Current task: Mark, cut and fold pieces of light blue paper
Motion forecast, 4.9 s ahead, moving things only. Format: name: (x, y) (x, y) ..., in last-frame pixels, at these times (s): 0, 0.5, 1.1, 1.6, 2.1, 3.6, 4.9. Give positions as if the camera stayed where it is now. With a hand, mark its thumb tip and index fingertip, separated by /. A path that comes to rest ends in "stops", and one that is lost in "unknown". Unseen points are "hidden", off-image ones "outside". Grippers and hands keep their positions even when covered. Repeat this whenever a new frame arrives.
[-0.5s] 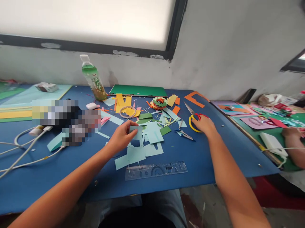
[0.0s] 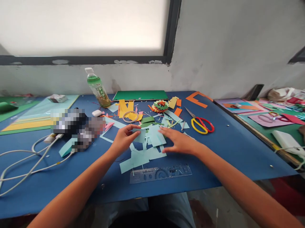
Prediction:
small creased light blue paper: (140, 135) (129, 127) (136, 132) (144, 144) (146, 143) (145, 137) (146, 140)
jagged light blue paper offcut: (141, 158) (126, 147) (118, 141) stops
light blue rectangular paper scrap: (156, 136) (145, 127) (134, 118) stops
dark green paper scrap: (161, 131) (156, 129) (153, 126) (150, 123) stops
left hand: (142, 131)/(141, 129) (130, 123)/(130, 119) (136, 130)/(136, 127) (144, 139)/(144, 141) (145, 138)/(145, 140) (143, 136)/(143, 138) (147, 143)/(149, 143)
right hand: (164, 151)/(159, 130) (132, 148)/(132, 135) (134, 124)/(135, 114) (150, 133)/(150, 130) (148, 138)/(148, 140) (149, 141)/(148, 141) (147, 140)/(147, 141)

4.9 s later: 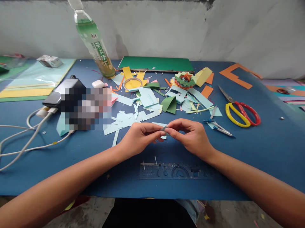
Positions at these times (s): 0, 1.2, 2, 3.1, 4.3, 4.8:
small creased light blue paper: (163, 129) (165, 130) (163, 130) (163, 131) (165, 136) (161, 128)
left hand: (165, 134)/(168, 133) (166, 136)/(165, 141) (163, 130)/(164, 129) (163, 130)/(162, 135) (165, 140)/(164, 146) (165, 134)/(165, 137)
right hand: (166, 130)/(165, 130) (164, 135)/(167, 126) (170, 130)/(170, 121) (169, 133)/(168, 125) (165, 140)/(163, 138) (173, 128)/(180, 118)

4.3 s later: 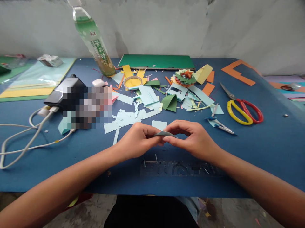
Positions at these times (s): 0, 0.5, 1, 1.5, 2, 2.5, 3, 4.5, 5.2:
scissors with red and yellow handles: (241, 107) (241, 107) (241, 107) (241, 107) (241, 107) (241, 107) (240, 104) (177, 147) (177, 147)
small creased light blue paper: (165, 134) (162, 126) (165, 126) (167, 123) (163, 129) (162, 128) (158, 128) (146, 119) (146, 120)
left hand: (165, 138)/(165, 144) (165, 132)/(165, 135) (166, 134)/(167, 134) (163, 127)/(163, 122) (162, 126)/(159, 117) (160, 126)/(160, 122) (155, 127)/(156, 122) (145, 121)/(146, 115) (145, 121)/(147, 113)
right hand: (165, 138)/(163, 136) (173, 126)/(180, 116) (168, 129)/(171, 134) (171, 126)/(173, 131) (166, 135)/(170, 136) (219, 104)/(221, 103) (237, 104)/(242, 102) (167, 158)/(172, 139) (166, 155)/(175, 142)

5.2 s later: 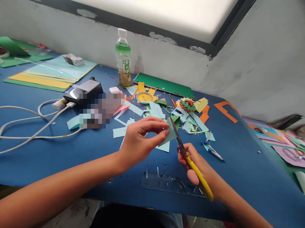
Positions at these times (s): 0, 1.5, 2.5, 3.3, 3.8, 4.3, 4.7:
scissors with red and yellow handles: (188, 159) (186, 136) (189, 135) stops
small creased light blue paper: (169, 132) (172, 143) (168, 149) (167, 151) (167, 152) (168, 152) (167, 149)
left hand: (168, 132)/(171, 127) (176, 150)/(176, 138) (165, 149)/(162, 152) (157, 149)/(165, 153) (160, 153)/(164, 153) (158, 157)/(161, 154) (163, 151)/(163, 146)
right hand: (176, 165)/(181, 156) (185, 139)/(188, 133) (171, 147)/(174, 150) (176, 154)/(167, 153) (177, 154)/(168, 153) (180, 155)/(173, 155) (170, 153)/(168, 145)

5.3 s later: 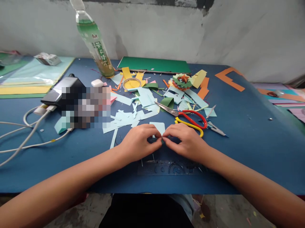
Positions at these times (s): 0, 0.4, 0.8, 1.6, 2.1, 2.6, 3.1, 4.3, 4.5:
small creased light blue paper: (162, 137) (163, 139) (166, 134) (166, 127) (164, 131) (163, 132) (164, 146) stops
left hand: (160, 139)/(160, 141) (157, 138)/(158, 141) (158, 132)/(160, 126) (158, 130)/(159, 133) (163, 139)/(166, 128) (160, 129)/(162, 129) (158, 141)/(159, 141) (151, 144)/(150, 146) unknown
right hand: (165, 138)/(164, 140) (167, 139)/(169, 145) (176, 134)/(176, 139) (187, 115)/(185, 119) (167, 130)/(169, 137) (168, 133)/(166, 127) (165, 139)/(166, 140) (173, 142)/(166, 143) (173, 142)/(166, 142)

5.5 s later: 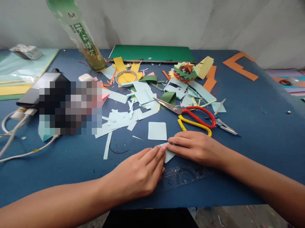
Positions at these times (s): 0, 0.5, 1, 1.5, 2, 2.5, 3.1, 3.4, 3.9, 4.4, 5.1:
small creased light blue paper: (167, 153) (166, 152) (168, 153) (166, 154) (167, 152) (164, 147) (165, 145) (164, 145) (164, 145) (164, 144) (166, 141)
left hand: (163, 168)/(167, 157) (162, 164)/(160, 155) (164, 166)/(167, 153) (160, 166)/(161, 153) (162, 157)/(158, 152) (158, 156)/(160, 152) (157, 158)/(164, 153) (158, 158)/(162, 155) (157, 160)/(161, 155) (158, 159)/(164, 153) (160, 161)/(166, 150)
right hand: (176, 149)/(167, 147) (177, 149)/(168, 147) (177, 149)/(168, 147) (173, 153)/(166, 147) (173, 166)/(167, 145) (170, 148)/(169, 149) (169, 141)/(173, 145) (168, 142)/(172, 145) (169, 141)/(170, 144) (168, 141)/(171, 145) (171, 148)/(168, 145)

